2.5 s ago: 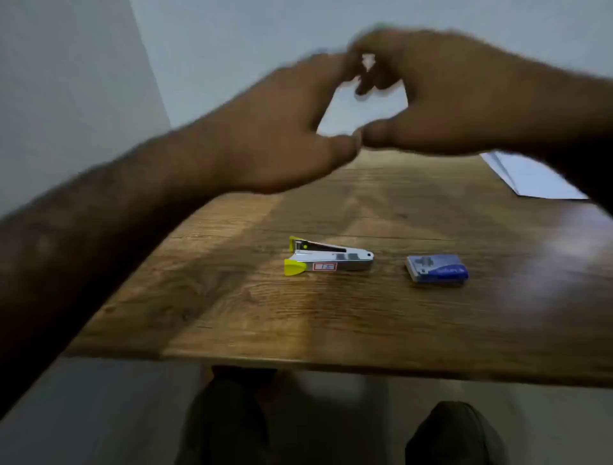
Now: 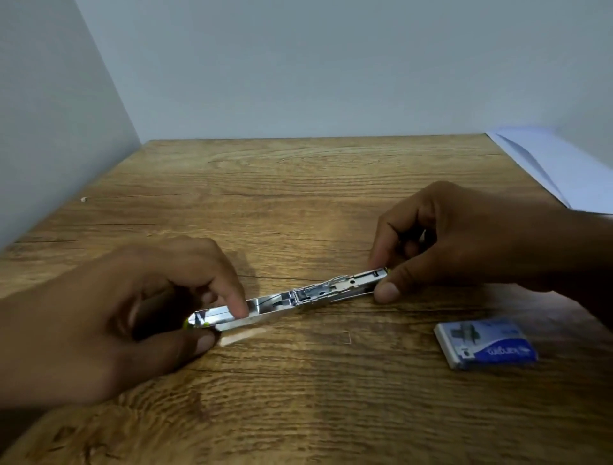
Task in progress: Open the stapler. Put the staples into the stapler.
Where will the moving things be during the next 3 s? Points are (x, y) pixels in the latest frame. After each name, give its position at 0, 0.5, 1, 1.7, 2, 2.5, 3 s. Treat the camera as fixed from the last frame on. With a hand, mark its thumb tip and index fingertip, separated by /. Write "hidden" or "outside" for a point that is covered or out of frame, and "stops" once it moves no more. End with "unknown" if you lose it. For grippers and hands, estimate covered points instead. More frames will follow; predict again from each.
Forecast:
metal stapler with yellow tips: (292, 298) (288, 305) (284, 310) (292, 303) (313, 281) (335, 257) (338, 229)
right hand: (377, 304)/(365, 282) (388, 301)/(384, 274) (384, 295)/(378, 272) (387, 291)/(366, 267) (390, 247)/(378, 231) (383, 180)/(370, 172) (382, 186)/(384, 164)

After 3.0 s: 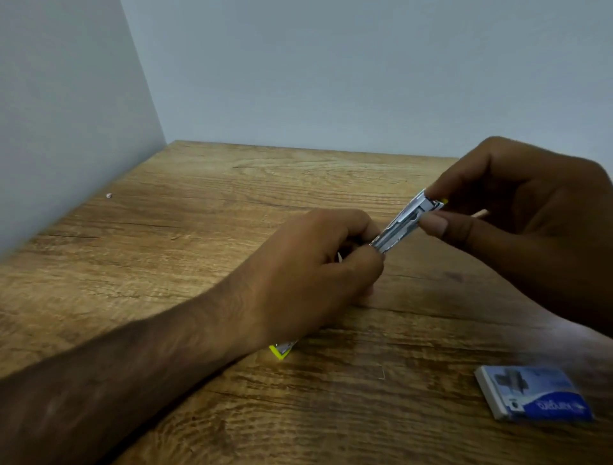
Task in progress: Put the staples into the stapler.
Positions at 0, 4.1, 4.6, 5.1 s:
metal stapler with yellow tips: (374, 255) hidden (375, 310) (375, 310)
right hand: (428, 216)/(431, 194) outside outside outside

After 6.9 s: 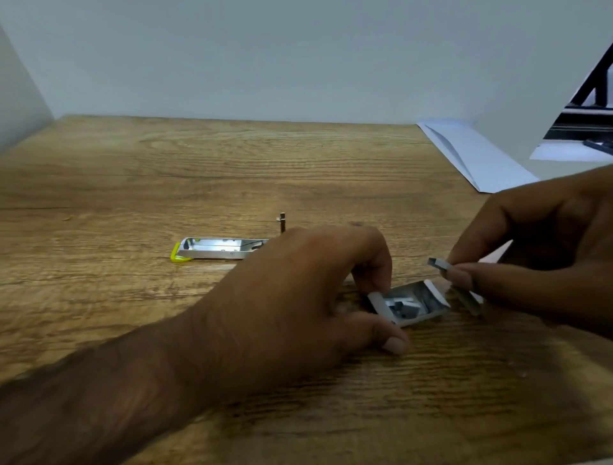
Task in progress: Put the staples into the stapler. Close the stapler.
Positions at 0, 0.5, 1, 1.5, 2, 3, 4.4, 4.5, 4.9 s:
metal stapler with yellow tips: (259, 248) (259, 248) (272, 249) (275, 249) (292, 255) (277, 230) (275, 221) (276, 223) (275, 214)
strip of staples: (440, 264) (321, 234) (303, 240) (281, 241) hidden hidden hidden hidden hidden
left hand: (422, 360)/(398, 298) (269, 250)/(274, 212) (292, 257)/(296, 242) (289, 256)/(295, 240) (289, 256)/(290, 211) (292, 210)/(291, 213) (293, 210)/(307, 199) (292, 214)/(305, 205) (290, 195)/(302, 194)
right hand: (468, 287)/(457, 259) (328, 247)/(313, 239) (307, 250)/(288, 235) (314, 264)/(275, 235) (353, 260)/(324, 250) (323, 217)/(316, 155) (314, 204)/(300, 172) (313, 204)/(298, 171) (315, 193)/(301, 157)

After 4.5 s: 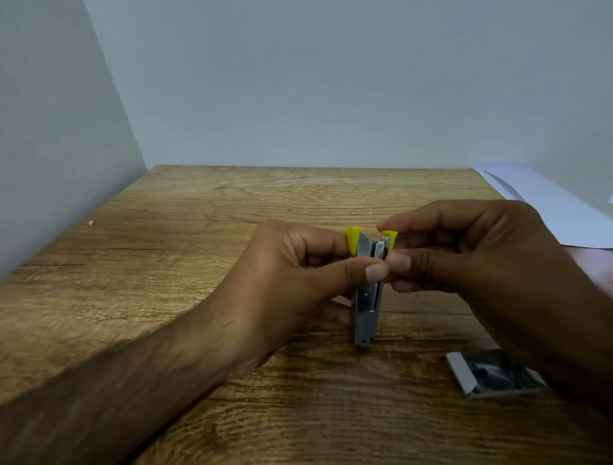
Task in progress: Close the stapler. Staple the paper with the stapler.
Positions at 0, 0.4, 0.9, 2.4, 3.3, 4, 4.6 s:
metal stapler with yellow tips: (369, 285) (368, 276) (367, 272) (363, 290) (363, 290) (363, 290) (342, 306)
blue staple box sleeve: hidden hidden hidden (587, 359) outside hidden hidden
white inner staple box tray: (495, 374) (495, 374) (495, 374) (542, 366) (602, 373) (602, 373) hidden
white paper envelope: (546, 203) (546, 203) (546, 203) (546, 203) (531, 203) (336, 209) (332, 210)
left hand: (376, 272)/(383, 260) (374, 254)/(381, 249) (385, 283)/(347, 244) (598, 433)/(549, 374) (564, 239)/(549, 232) (321, 251)/(319, 246) (306, 246)/(315, 244)
right hand: (405, 268)/(381, 230) (406, 256)/(383, 217) (377, 317)/(342, 248) outside/(591, 356) (578, 245)/(558, 235) (364, 257)/(345, 249) (334, 334)/(330, 292)

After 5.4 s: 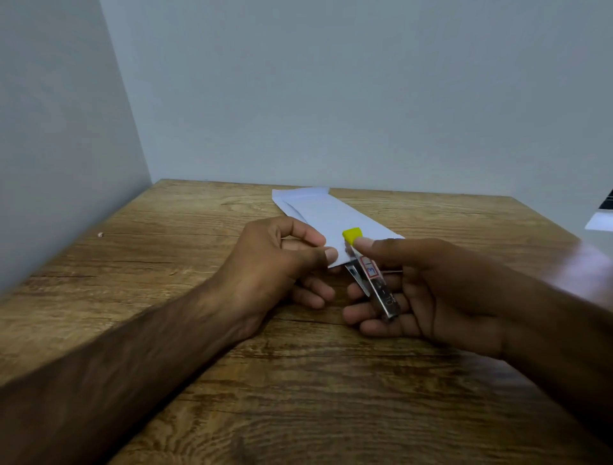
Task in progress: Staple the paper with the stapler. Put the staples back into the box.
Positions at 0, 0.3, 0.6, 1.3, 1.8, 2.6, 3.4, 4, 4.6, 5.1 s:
metal stapler with yellow tips: (369, 273) (376, 280) (374, 283) (373, 270) (388, 329) (417, 344) stops
white paper envelope: (330, 221) (338, 221) (339, 217) (326, 216) (327, 233) (370, 246) (569, 233) (609, 230) (612, 252) (612, 252)
left hand: (335, 255)/(323, 244) (340, 252)/(324, 239) (338, 247)/(322, 233) (335, 238)/(340, 256) (331, 266)/(330, 271) (346, 292)/(332, 275) (511, 275)/(511, 265) (570, 270)/(550, 268) (567, 265)/(564, 254) outside/(564, 342)
right hand: (355, 248)/(341, 271) (346, 241)/(337, 264) (348, 246)/(337, 260) (362, 232)/(335, 256) (356, 386)/(351, 317) (368, 295)/(348, 275) (540, 280)/(518, 266) (600, 256)/(565, 257) (583, 242)/(554, 232) (548, 265)/(537, 263)

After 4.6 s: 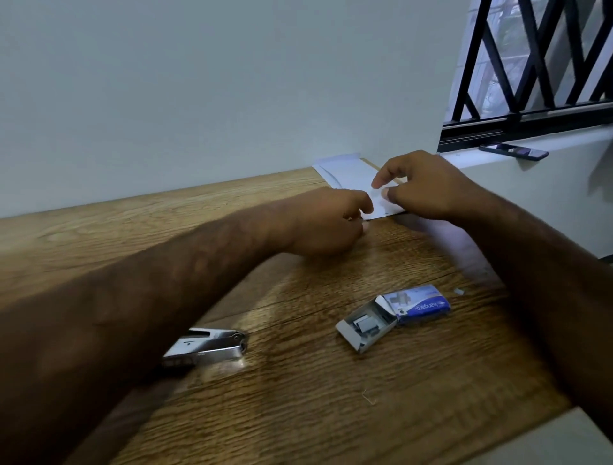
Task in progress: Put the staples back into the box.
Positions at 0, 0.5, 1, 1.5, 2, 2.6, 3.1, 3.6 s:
blue staple box sleeve: (418, 302) (418, 302) (418, 302) (418, 302) (418, 302) (422, 307) (426, 312) (420, 314)
left hand: (365, 218)/(372, 207) (344, 327)/(337, 296) (369, 347)/(359, 315) (357, 348)/(353, 315) (358, 350)/(353, 316) (358, 349)/(355, 316) (352, 341)/(342, 327) (353, 339)/(346, 331)
right hand: (391, 191)/(372, 187) (346, 222)/(337, 224) (460, 309)/(424, 292) (469, 309)/(437, 295) (376, 320)/(366, 304) (375, 351)/(362, 319) (432, 367)/(389, 311) (428, 366)/(385, 313)

